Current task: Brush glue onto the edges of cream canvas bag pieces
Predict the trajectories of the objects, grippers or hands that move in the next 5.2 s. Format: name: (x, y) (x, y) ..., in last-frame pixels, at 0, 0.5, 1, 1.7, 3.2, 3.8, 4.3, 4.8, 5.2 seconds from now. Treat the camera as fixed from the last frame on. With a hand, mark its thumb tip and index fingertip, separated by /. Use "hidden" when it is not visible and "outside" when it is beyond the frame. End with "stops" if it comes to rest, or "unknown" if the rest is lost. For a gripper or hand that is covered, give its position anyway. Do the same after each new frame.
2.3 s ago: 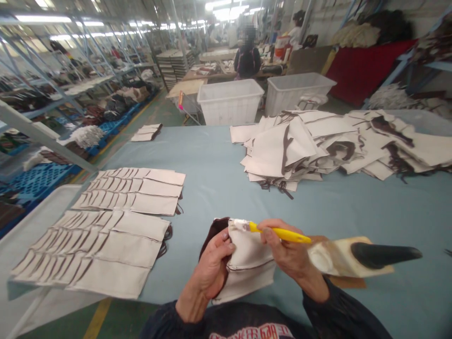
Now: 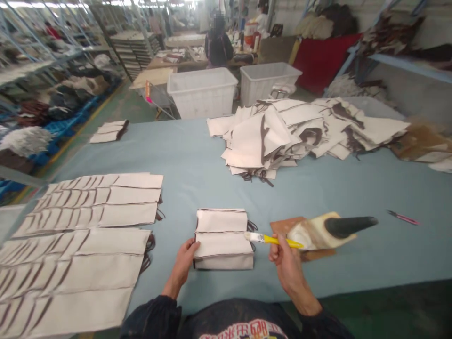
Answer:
yellow-handled glue brush: (274, 240) (357, 278) (330, 249) (326, 249) (328, 274) (308, 258) (265, 242) (275, 247) (276, 248)
cream canvas bag piece with brown trim: (223, 239) (226, 236) (229, 237) (233, 240) (228, 238) (235, 238) (236, 242) stops
right hand: (281, 234)/(274, 238) (365, 271)/(348, 273) (330, 243)/(320, 246) (325, 242)/(316, 246) (330, 279)/(319, 272) (307, 252)/(298, 255) (267, 231)/(262, 241) (273, 235)/(269, 248) (276, 237)/(271, 249)

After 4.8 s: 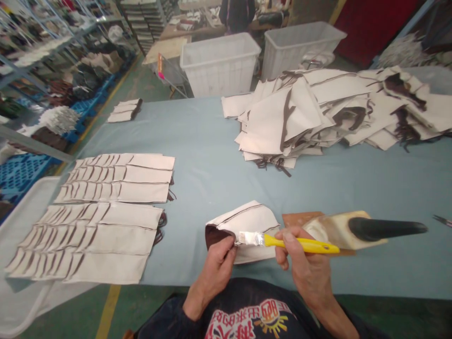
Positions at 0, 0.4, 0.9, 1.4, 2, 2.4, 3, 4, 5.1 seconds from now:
yellow-handled glue brush: (286, 243) (286, 243) (274, 245) (294, 239) (285, 237) (285, 238) (259, 214) (295, 242) (306, 237)
cream canvas bag piece with brown trim: (245, 231) (245, 231) (244, 235) (253, 247) (253, 257) (254, 259) (245, 254) (247, 238) (250, 238)
left hand: (238, 247)/(237, 258) (237, 247)/(237, 259) (238, 252)/(237, 265) (244, 245)/(246, 246) (236, 247)/(234, 247) (235, 247)/(231, 247) (236, 245)/(234, 245) (238, 253)/(238, 267) (243, 238)/(249, 231)
right hand: (285, 230)/(278, 242) (287, 231)/(280, 242) (281, 230)/(275, 243) (301, 225)/(292, 235) (280, 231)/(271, 238) (276, 230)/(269, 237) (254, 213)/(251, 214) (292, 228)/(284, 241) (308, 220)/(297, 235)

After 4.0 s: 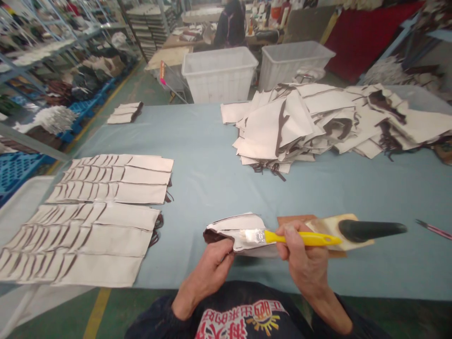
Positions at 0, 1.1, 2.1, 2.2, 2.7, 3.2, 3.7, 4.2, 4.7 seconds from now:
yellow-handled glue brush: (288, 238) (298, 233) (273, 229) (266, 220) (284, 215) (265, 224) (264, 235) (262, 240) (296, 227)
cream canvas bag piece with brown trim: (244, 237) (247, 236) (249, 246) (247, 243) (251, 238) (245, 239) (243, 238) (248, 232) (226, 205)
left hand: (235, 251)/(235, 265) (240, 235)/(246, 230) (236, 235)/(241, 235) (235, 234)/(239, 235) (232, 229)/(237, 228) (232, 229)/(235, 228) (233, 227)/(233, 231) (229, 229)/(236, 232) (224, 236)/(235, 241)
right hand: (286, 224)/(278, 238) (300, 217)/(290, 232) (268, 219)/(262, 228) (266, 218)/(260, 227) (283, 207)/(272, 216) (260, 221)/(254, 228) (257, 231)/(252, 238) (259, 239)/(249, 245) (297, 214)/(285, 227)

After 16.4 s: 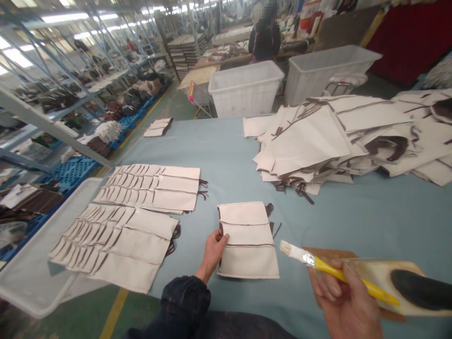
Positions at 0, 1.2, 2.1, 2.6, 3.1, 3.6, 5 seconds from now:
yellow-handled glue brush: (332, 271) (305, 284) (356, 309) (326, 327) (335, 336) (334, 324) (353, 321)
cream canvas bag piece with brown trim: (247, 239) (245, 251) (269, 268) (269, 267) (270, 268) (267, 267) (272, 272)
left hand: (230, 234)/(227, 239) (226, 225)/(228, 222) (262, 291)/(284, 294) (258, 295)/(267, 309) (258, 298)/(266, 314) (260, 302)/(266, 317) (253, 280)/(251, 287)
right hand: (340, 259)/(332, 267) (311, 273)/(302, 276) (362, 294)/(343, 299) (321, 307)/(313, 321) (325, 309)/(321, 327) (331, 305)/(324, 323) (355, 301)/(338, 314)

